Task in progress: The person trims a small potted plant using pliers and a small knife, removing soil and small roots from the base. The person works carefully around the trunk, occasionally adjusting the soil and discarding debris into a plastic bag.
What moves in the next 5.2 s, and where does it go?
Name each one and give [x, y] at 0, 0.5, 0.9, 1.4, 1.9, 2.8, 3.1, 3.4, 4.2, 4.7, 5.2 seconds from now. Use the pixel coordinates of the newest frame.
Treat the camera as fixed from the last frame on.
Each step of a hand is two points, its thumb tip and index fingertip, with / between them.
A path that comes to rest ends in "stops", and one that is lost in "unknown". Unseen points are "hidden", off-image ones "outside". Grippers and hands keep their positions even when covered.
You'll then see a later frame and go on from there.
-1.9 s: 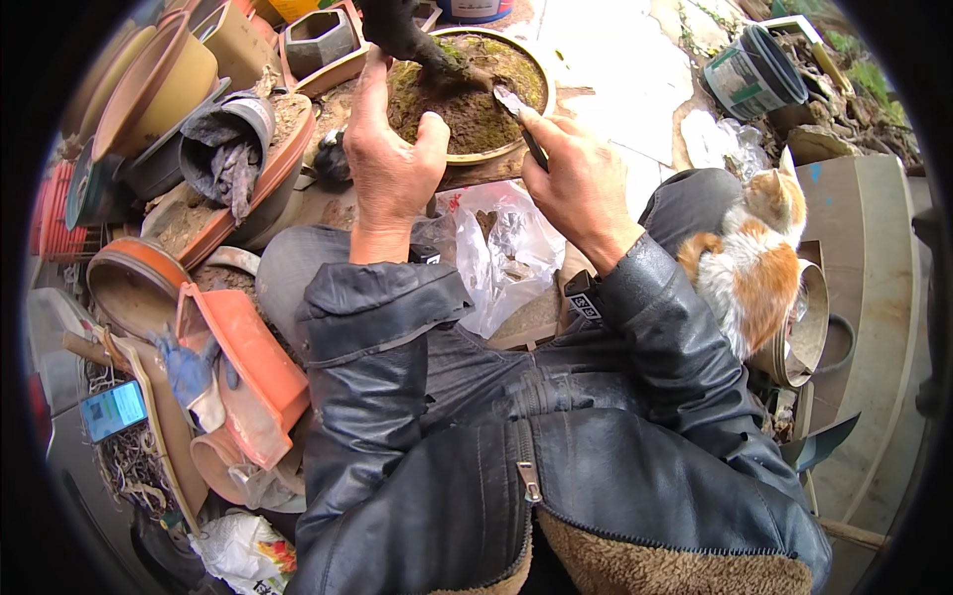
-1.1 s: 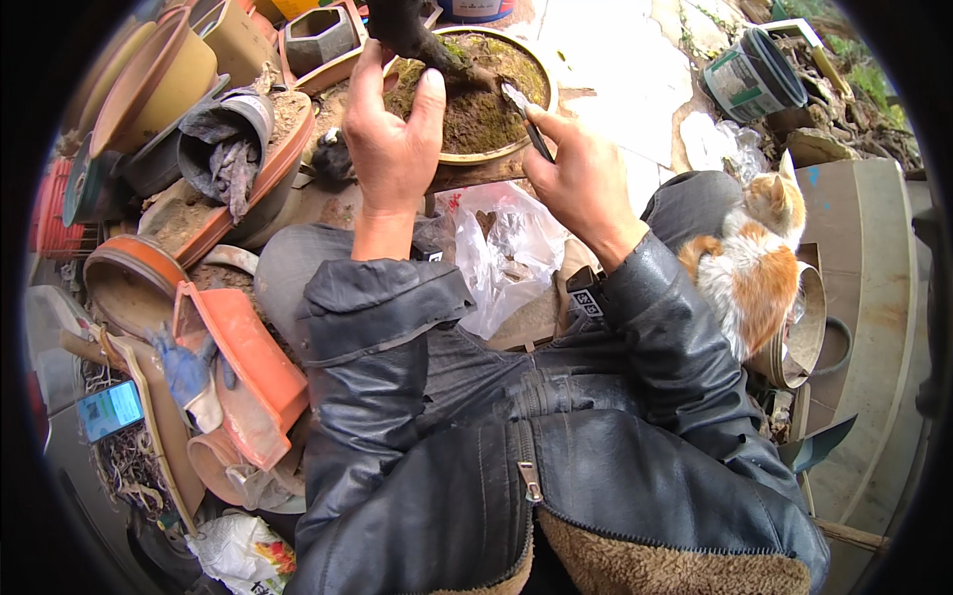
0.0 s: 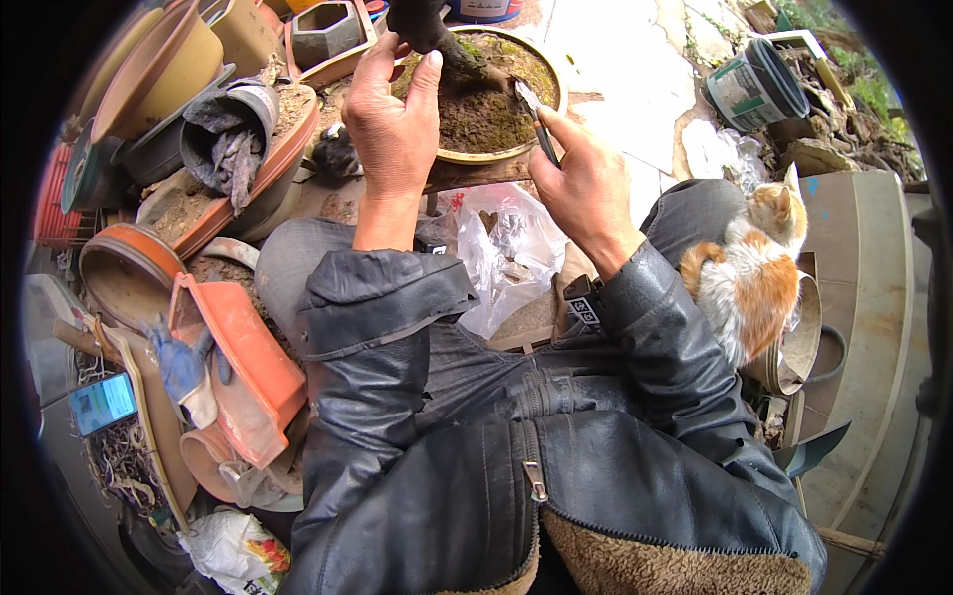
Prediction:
right hand: [539, 149]/[541, 108] [533, 142]/[534, 117] [534, 145]/[536, 117] [534, 144]/[539, 108] [537, 143]/[539, 103] [547, 148]/[541, 107] [547, 145]/[540, 104] [547, 161]/[538, 117] [565, 156]/[558, 113] [555, 142]/[547, 109] [562, 140]/[548, 103]

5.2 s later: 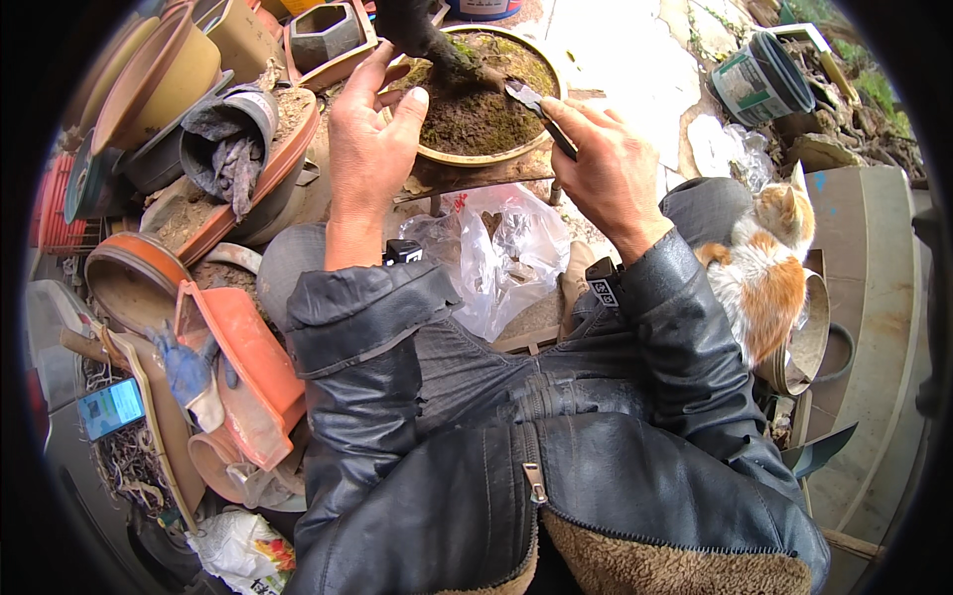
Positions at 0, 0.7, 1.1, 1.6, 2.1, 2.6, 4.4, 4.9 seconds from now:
metal cutting pliers with black handles: [545, 118] [546, 117] [492, 165] [554, 127] [549, 125] [543, 119] [547, 134] [544, 117]
left hand: [420, 93]/[394, 43] [419, 93]/[396, 47] [456, 122]/[449, 114] [338, 183]/[342, 174] [368, 89]/[349, 59] [435, 59]/[408, 42] [347, 142]/[345, 142] [425, 73]/[406, 42]
right hand: [563, 140]/[548, 103] [566, 136]/[548, 100] [510, 189]/[489, 140] [569, 153]/[559, 108] [564, 151]/[557, 107] [555, 145]/[546, 105] [555, 161]/[547, 118] [557, 144]/[551, 112]

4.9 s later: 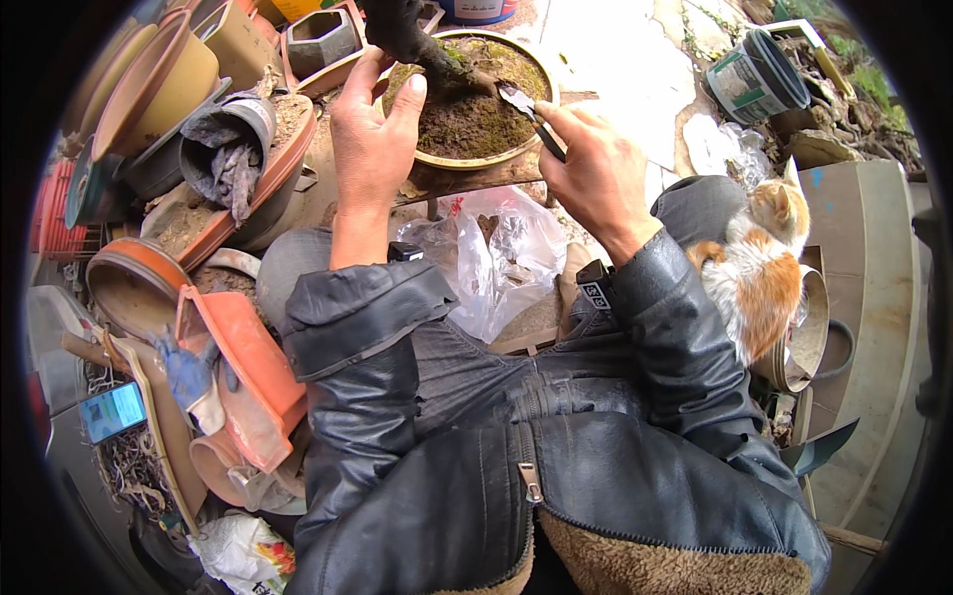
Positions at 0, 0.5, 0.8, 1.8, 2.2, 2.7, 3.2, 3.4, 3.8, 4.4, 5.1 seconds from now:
metal cutting pliers with black handles: [536, 119] [535, 118] [534, 118] [538, 118] [538, 117] [540, 115] [489, 164] [481, 170] [537, 132] [528, 122] [523, 122]
left hand: [418, 78]/[399, 48] [419, 71]/[394, 50] [421, 72]/[393, 51] [419, 73]/[393, 49] [417, 72]/[395, 49] [413, 75]/[392, 48] [432, 117]/[426, 114] [392, 138]/[394, 149] [333, 122]/[322, 101] [427, 76]/[403, 42] [426, 74]/[399, 43]
right hand: [550, 145]/[544, 115] [550, 144]/[541, 113] [551, 143]/[542, 112] [556, 141]/[541, 109] [557, 138]/[540, 106] [557, 137]/[540, 102] [508, 185]/[491, 144] [506, 192]/[488, 150] [539, 159]/[541, 119] [528, 147]/[534, 110] [520, 148]/[524, 109]

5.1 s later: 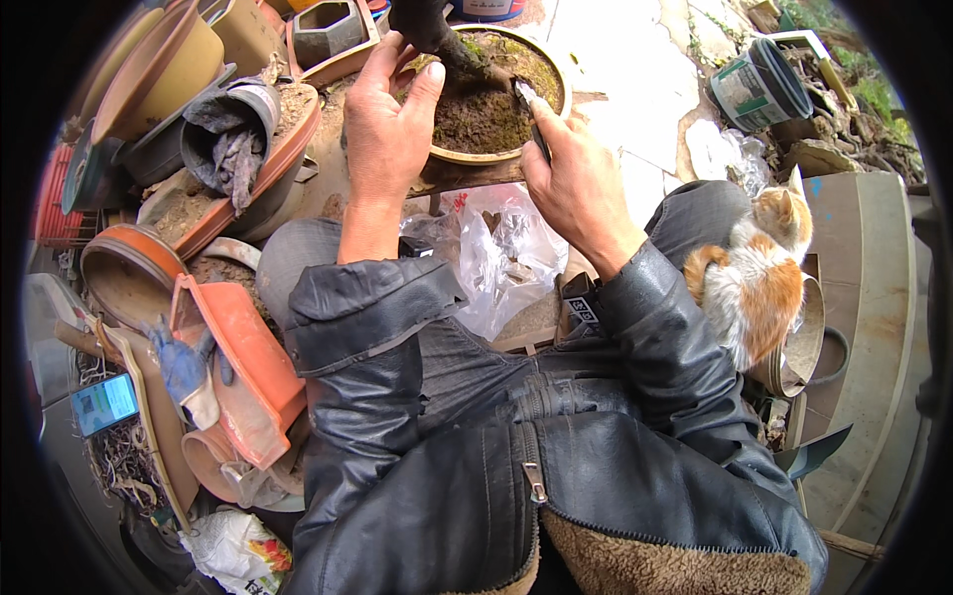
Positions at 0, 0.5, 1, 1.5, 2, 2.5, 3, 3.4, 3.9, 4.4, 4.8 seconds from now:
metal cutting pliers with black handles: [535, 119] [534, 119] [537, 123] [540, 118] [534, 113] [536, 112] [538, 111] [537, 110] [543, 123] [537, 118] [562, 121]
left hand: [441, 66]/[413, 33] [443, 54]/[424, 33] [444, 53]/[425, 32] [446, 53]/[422, 24] [446, 52]/[428, 25] [446, 54]/[429, 28] [448, 57]/[426, 30] [447, 52]/[430, 22] [444, 55]/[425, 24] [441, 56]/[419, 28] [451, 56]/[417, 27]
right hand: [530, 145]/[535, 107] [533, 143]/[533, 108] [535, 152]/[540, 110] [539, 141]/[548, 102] [529, 140]/[540, 103] [538, 135]/[541, 121] [535, 136]/[541, 100] [537, 126]/[542, 125] [539, 150]/[543, 112] [536, 140]/[537, 99] [561, 145]/[566, 103]

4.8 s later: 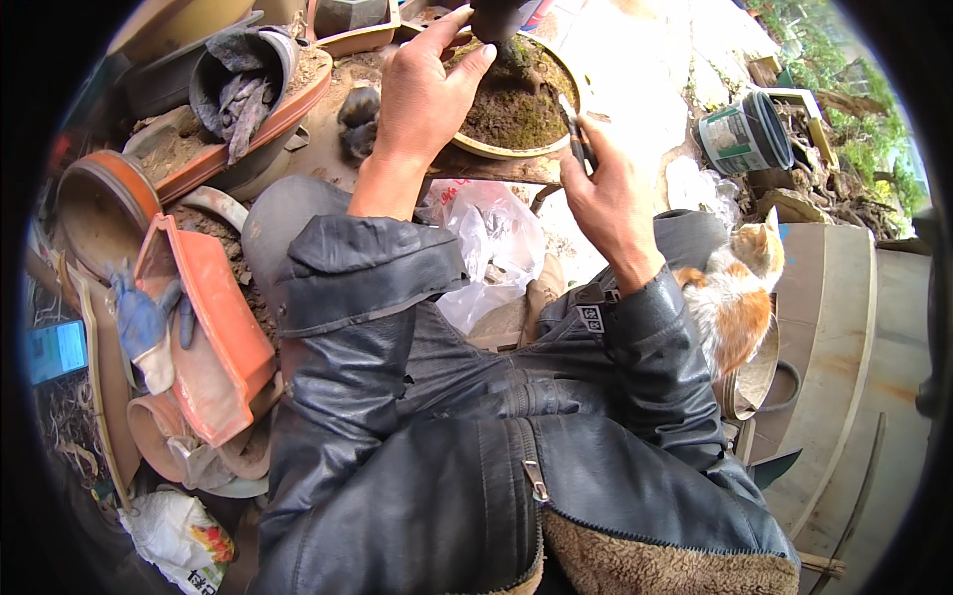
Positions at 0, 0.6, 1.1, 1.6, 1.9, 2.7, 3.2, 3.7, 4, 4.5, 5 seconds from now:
metal cutting pliers with black handles: [575, 132] [605, 81] [597, 82] [592, 80] [592, 79] [587, 77] stops
right hand: [571, 154]/[582, 118] [613, 97]/[608, 95] [611, 75]/[592, 77] [601, 70]/[581, 73] [597, 70]/[579, 75] [604, 65]/[578, 68] [589, 62]/[571, 66] stops

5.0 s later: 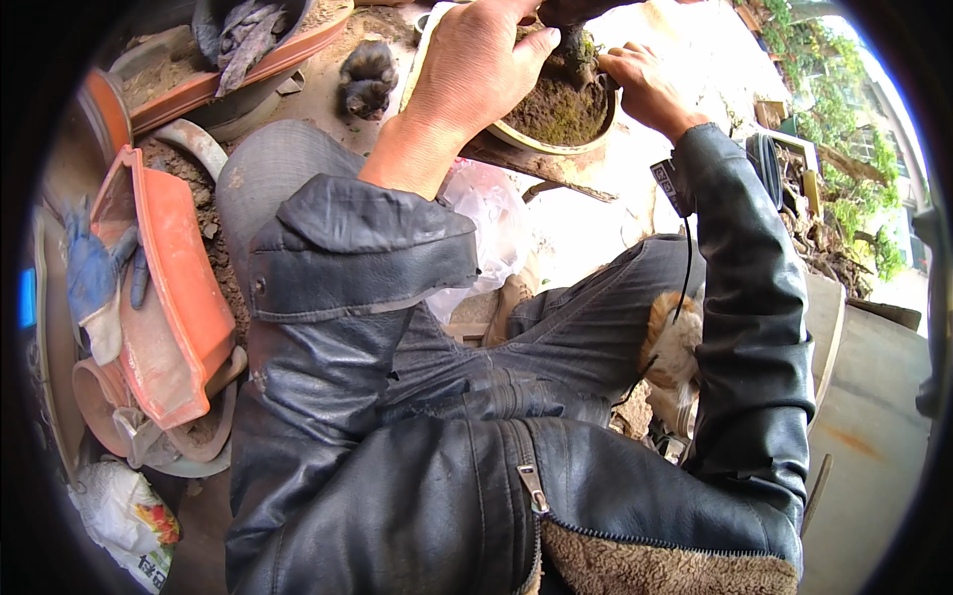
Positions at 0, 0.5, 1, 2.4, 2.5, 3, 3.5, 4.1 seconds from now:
metal cutting pliers with black handles: [612, 82] [619, 82] [613, 79] [579, 165] [566, 174] [592, 157] [579, 143] [581, 143]
left hand: [550, 33]/outside [548, 31]/outside [548, 31]/outside [591, 134]/[566, 142] [575, 127]/[551, 143] [535, 67]/[514, 102] [543, 77]/[517, 106] [545, 81]/[519, 109]
right hand: [622, 75]/[600, 71] [630, 73]/[608, 71] [620, 70]/[605, 70] [588, 192]/[591, 174] [570, 195]/[577, 172] [578, 155]/[593, 133] [571, 138]/[575, 124] [573, 139]/[574, 123]

